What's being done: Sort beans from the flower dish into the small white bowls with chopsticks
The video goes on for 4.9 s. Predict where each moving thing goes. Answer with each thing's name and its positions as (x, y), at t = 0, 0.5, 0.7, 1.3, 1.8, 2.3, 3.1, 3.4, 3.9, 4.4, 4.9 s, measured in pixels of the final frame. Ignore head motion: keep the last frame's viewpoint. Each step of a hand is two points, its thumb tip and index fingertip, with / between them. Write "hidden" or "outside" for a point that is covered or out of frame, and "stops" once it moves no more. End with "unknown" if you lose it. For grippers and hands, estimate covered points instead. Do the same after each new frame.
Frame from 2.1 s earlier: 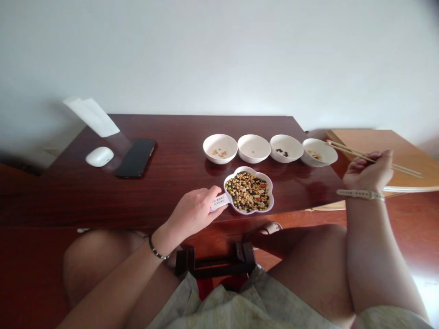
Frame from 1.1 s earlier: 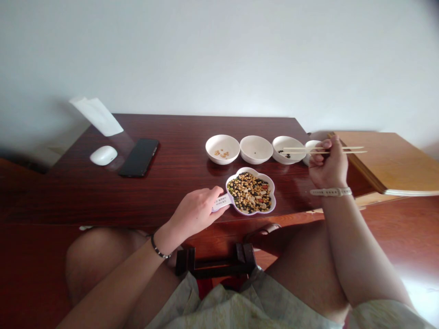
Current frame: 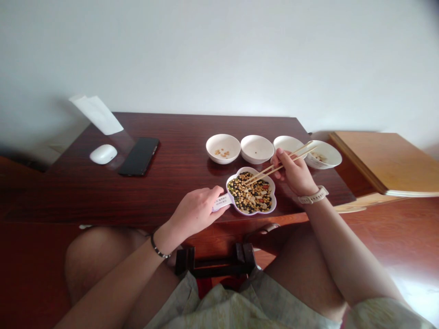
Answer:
pair of wooden chopsticks: (280, 164) (281, 164) (282, 163) (279, 164) (277, 165) (280, 164) (278, 164) (280, 163) (281, 163) (287, 147) (282, 143)
right hand: (280, 148)/(276, 167) (281, 146)/(279, 164) (283, 144)/(280, 164) (277, 147)/(275, 166) (275, 149)/(273, 166) (279, 146)/(276, 164) (276, 148)/(275, 166) (280, 146)/(278, 165) (280, 146)/(279, 164) (292, 128)/(288, 147) (287, 124)/(279, 142)

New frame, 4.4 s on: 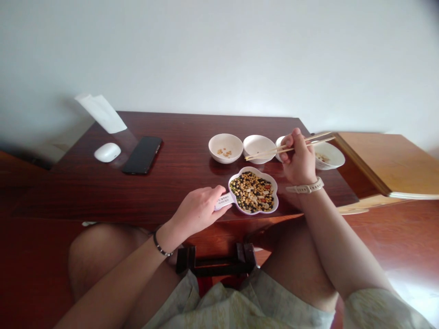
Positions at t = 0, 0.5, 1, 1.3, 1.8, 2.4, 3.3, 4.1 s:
pair of wooden chopsticks: (290, 147) (285, 143) (282, 160) (280, 163) (282, 161) (286, 157) (289, 150) (276, 165)
right hand: (296, 128)/(291, 147) (291, 124)/(282, 142) (284, 143)/(279, 161) (281, 147)/(278, 164) (282, 145)/(279, 162) (287, 141)/(283, 159) (296, 133)/(287, 150) (276, 148)/(273, 166)

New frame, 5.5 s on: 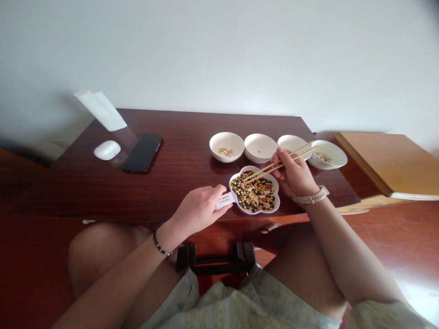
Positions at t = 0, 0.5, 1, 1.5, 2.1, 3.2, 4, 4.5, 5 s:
pair of wooden chopsticks: (279, 164) (282, 163) (289, 140) (289, 149) (293, 161) (284, 165) (302, 159) (366, 152) (411, 166)
right hand: (279, 148)/(275, 164) (284, 145)/(279, 163) (300, 123)/(291, 138) (298, 131)/(290, 150) (298, 141)/(291, 161) (286, 146)/(282, 167) (309, 139)/(302, 159) (388, 137)/(374, 150) (435, 163)/(421, 166)

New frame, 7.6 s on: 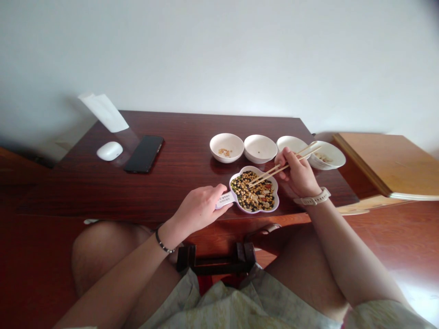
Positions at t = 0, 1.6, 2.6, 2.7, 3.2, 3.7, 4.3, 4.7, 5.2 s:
pair of wooden chopsticks: (285, 164) (330, 154) (295, 165) (294, 166) (294, 166) (299, 163) (331, 152) (387, 159) (360, 155)
right hand: (286, 146)/(283, 166) (337, 133)/(334, 151) (294, 149)/(291, 167) (291, 150)/(290, 168) (293, 149)/(292, 168) (298, 145)/(297, 165) (343, 131)/(335, 150) (420, 151)/(393, 157) (382, 138)/(364, 151)

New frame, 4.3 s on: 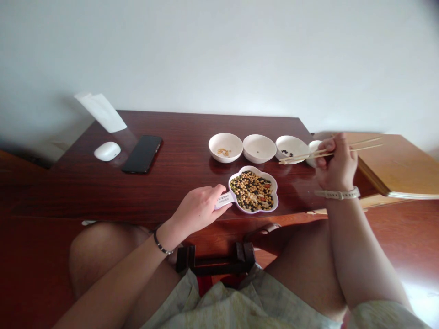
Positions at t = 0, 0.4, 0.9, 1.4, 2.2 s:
pair of wooden chopsticks: (330, 152) (386, 159) (359, 154) (314, 157) (304, 160)
right hand: (342, 130)/(334, 150) (418, 150)/(392, 157) (381, 138)/(363, 151) (320, 136)/(310, 159) (306, 143)/(294, 164)

